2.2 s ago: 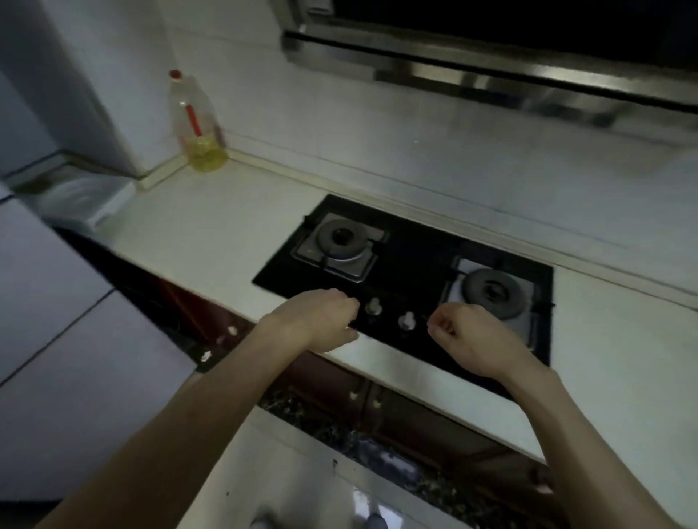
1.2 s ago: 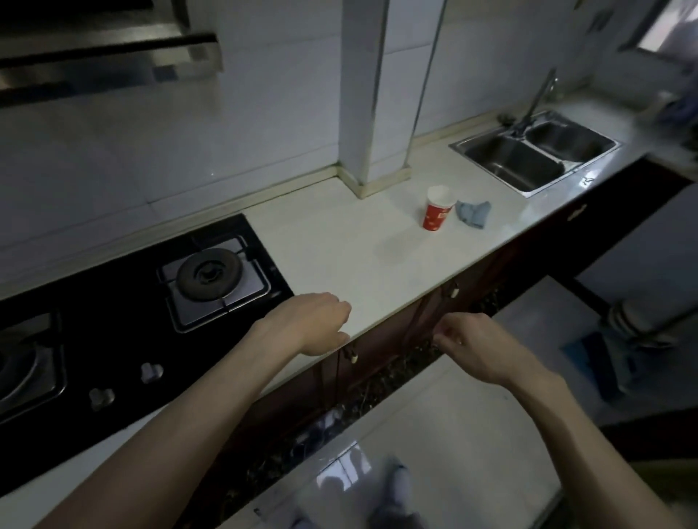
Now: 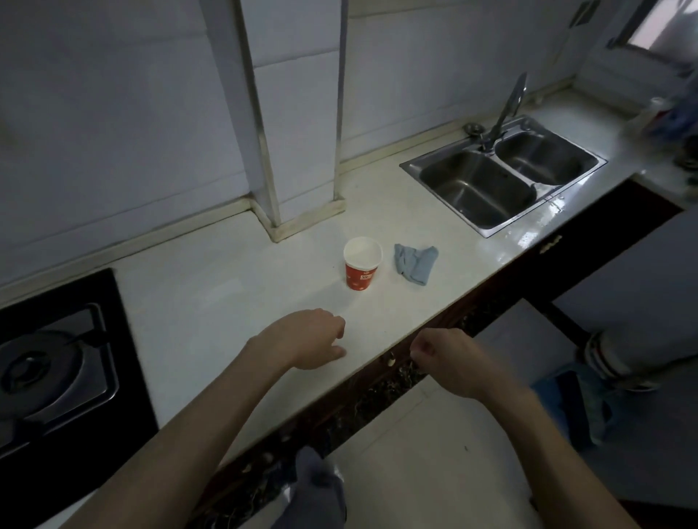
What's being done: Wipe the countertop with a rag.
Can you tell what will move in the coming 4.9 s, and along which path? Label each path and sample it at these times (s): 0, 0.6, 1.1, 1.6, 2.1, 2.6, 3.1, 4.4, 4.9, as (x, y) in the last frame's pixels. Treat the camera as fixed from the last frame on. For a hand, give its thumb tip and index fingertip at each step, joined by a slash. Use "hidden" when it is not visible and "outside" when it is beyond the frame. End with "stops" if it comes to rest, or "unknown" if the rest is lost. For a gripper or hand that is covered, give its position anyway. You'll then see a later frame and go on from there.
red paper cup: (361, 265) (361, 265) (358, 266) (322, 256) (235, 222) (227, 214) (235, 216) stops
blue-grey rag: (416, 263) (416, 263) (416, 263) (416, 263) (416, 263) (416, 263) (416, 263) (411, 259) (432, 271)
left hand: (347, 346)/(341, 329) (332, 284)/(327, 278) (360, 276)/(346, 258) (322, 268)/(315, 253) (241, 237)/(226, 218) (228, 225)/(211, 208) (305, 284)/(305, 275) (453, 314)/(439, 301) (455, 322)/(438, 303)
right hand: (417, 347)/(416, 356) (372, 273)/(379, 241) (364, 278)/(359, 236) (315, 265)/(319, 226) (235, 233)/(233, 193) (221, 223)/(227, 190) (317, 265)/(312, 253) (423, 286)/(405, 261) (451, 297)/(430, 274)

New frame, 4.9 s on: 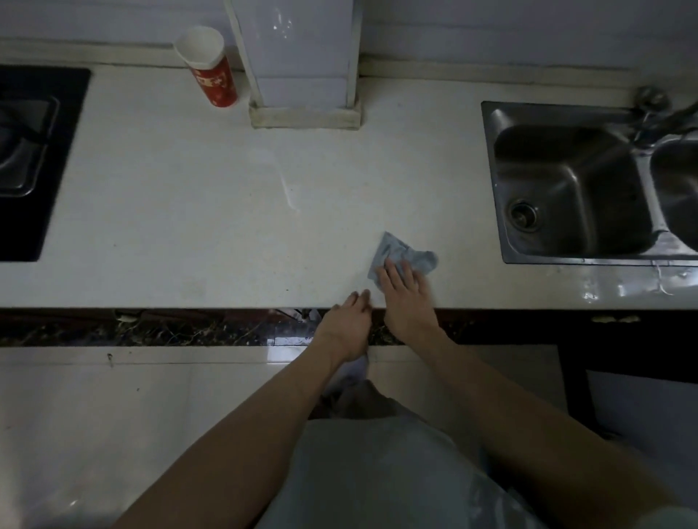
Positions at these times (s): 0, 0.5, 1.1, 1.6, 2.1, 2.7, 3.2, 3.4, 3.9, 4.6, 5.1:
blue-grey rag: (400, 260) (442, 284) (441, 281) (451, 274) (477, 227) (469, 110) (455, 92) (414, 87) (385, 82) (467, 106) (386, 115)
left hand: (360, 331)/(367, 299) (360, 331)/(367, 298) (359, 330)/(368, 304) (413, 296)/(418, 270) (429, 243)/(433, 218) (414, 195)/(416, 183) (414, 193)/(419, 175) (413, 195)/(418, 176) (417, 194)/(418, 180) (419, 199)/(417, 180) (425, 241)/(416, 227)
right hand: (389, 302)/(384, 263) (422, 324)/(425, 284) (416, 327)/(417, 281) (410, 308)/(430, 279) (445, 253)/(462, 223) (441, 139)/(452, 110) (421, 114)/(433, 86) (390, 115)/(392, 84) (377, 121)/(365, 89) (436, 120)/(448, 105) (385, 142)/(375, 119)

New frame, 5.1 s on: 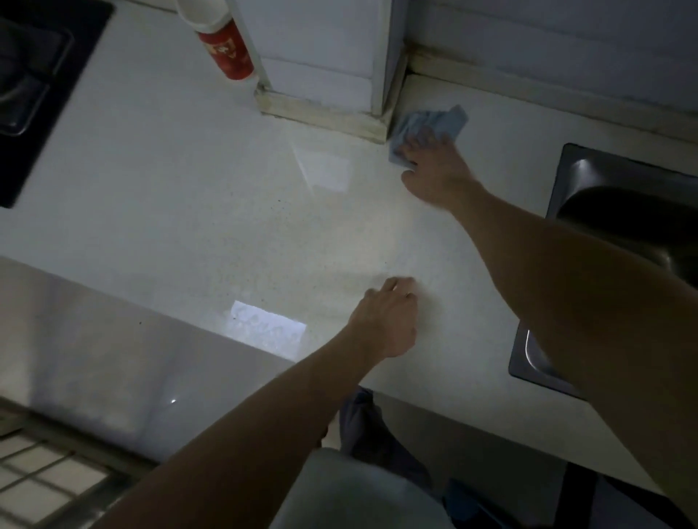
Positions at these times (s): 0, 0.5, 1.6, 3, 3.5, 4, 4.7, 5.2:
blue-grey rag: (426, 133) (539, 212) (495, 220) (467, 323) (438, 387) (346, 358) (331, 245) (356, 163)
left hand: (408, 319)/(409, 293) (366, 339)/(371, 313) (350, 341)/(367, 307) (306, 396)/(318, 361) (290, 396)/(302, 367) (234, 378)/(248, 354) (232, 343)/(250, 320) (223, 275)/(236, 239)
right hand: (409, 171)/(407, 136) (511, 245)/(511, 214) (469, 263)/(469, 220) (403, 325)/(440, 301) (402, 439)/(412, 386) (288, 379)/(324, 343) (293, 286)/(312, 244) (317, 200)/(337, 162)

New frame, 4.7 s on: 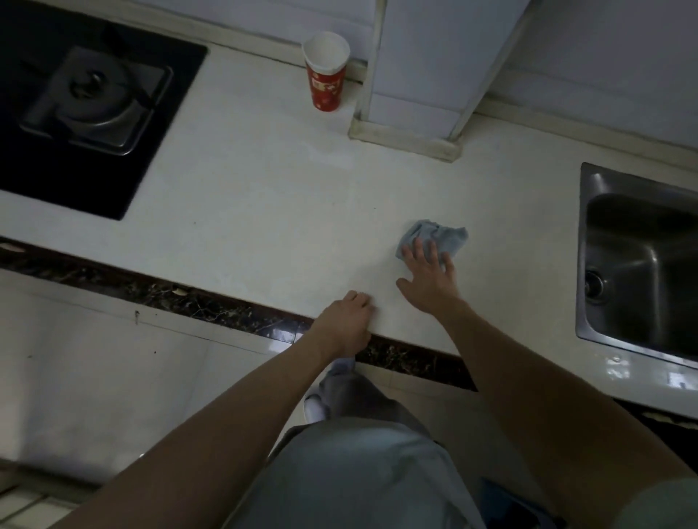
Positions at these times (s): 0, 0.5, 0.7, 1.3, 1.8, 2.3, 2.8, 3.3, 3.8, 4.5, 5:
blue-grey rag: (431, 241) (440, 177) (434, 168) (381, 163) (436, 198) (344, 240) (359, 296) (291, 273) (315, 201) (324, 129) (295, 134)
left hand: (361, 327)/(366, 309) (341, 270)/(344, 240) (342, 268)/(345, 238) (342, 270)/(346, 239) (314, 287)/(320, 262) (265, 319)/(281, 299) (232, 324)/(242, 300) (226, 321)/(235, 303) (223, 268)/(237, 255) (234, 227)/(246, 212) (213, 237)/(225, 219)
right hand: (399, 277)/(409, 242) (407, 207)/(419, 177) (390, 190)/(411, 166) (372, 200)/(365, 177) (383, 208)/(415, 195) (334, 293)/(329, 265) (309, 319)/(336, 292) (265, 317)/(271, 275) (291, 240)/(297, 202) (283, 157)/(304, 128) (260, 170)/(274, 138)

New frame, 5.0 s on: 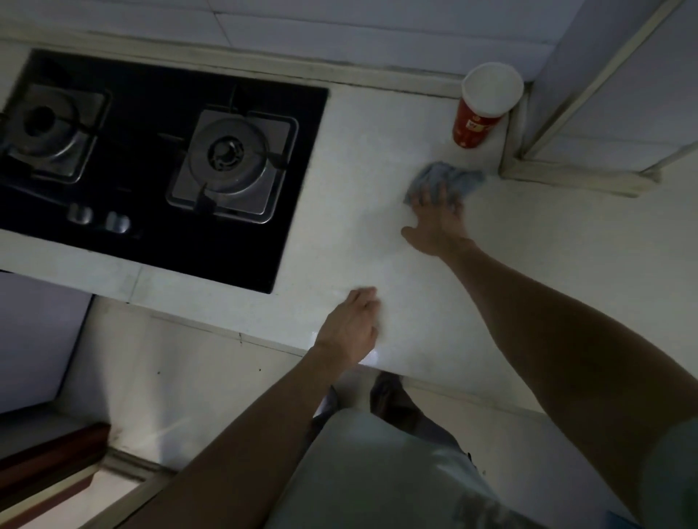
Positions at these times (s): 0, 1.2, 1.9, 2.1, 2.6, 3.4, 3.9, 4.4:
blue-grey rag: (443, 184) (303, 314) (302, 255) (310, 223) (336, 122) (399, 106) (418, 128) (398, 182)
left hand: (374, 316)/(379, 291) (256, 356)/(264, 322) (274, 335)/(280, 330) (288, 314)/(296, 295) (337, 248)/(325, 212) (338, 259)/(325, 216) (338, 257)/(328, 218) (340, 260)/(329, 223)
right hand: (403, 227)/(415, 188) (270, 353)/(280, 315) (299, 300)/(281, 270) (307, 266)/(290, 237) (337, 161)/(316, 142) (390, 144)/(377, 116) (386, 163)/(392, 129) (389, 231)/(378, 190)

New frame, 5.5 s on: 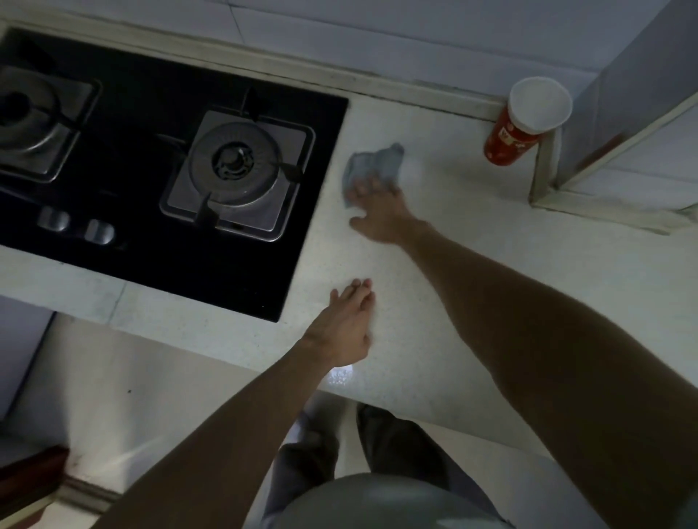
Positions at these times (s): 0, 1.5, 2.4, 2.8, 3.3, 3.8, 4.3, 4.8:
blue-grey rag: (372, 172) (330, 271) (317, 359) (313, 362) (370, 362) (693, 446) outside (527, 272)
left hand: (364, 327)/(369, 287) (297, 394)/(309, 364) (265, 416)/(276, 375) (266, 415)/(275, 376) (302, 425)/(324, 393) (503, 445)/(520, 405) (514, 450)/(524, 410) (475, 437)/(480, 397)
right hand: (351, 218)/(350, 183) (328, 335)/(315, 287) (285, 419)/(298, 363) (289, 418)/(295, 360) (364, 416)/(354, 367) (644, 487)/(667, 436) (694, 404)/outside (478, 315)/(500, 271)

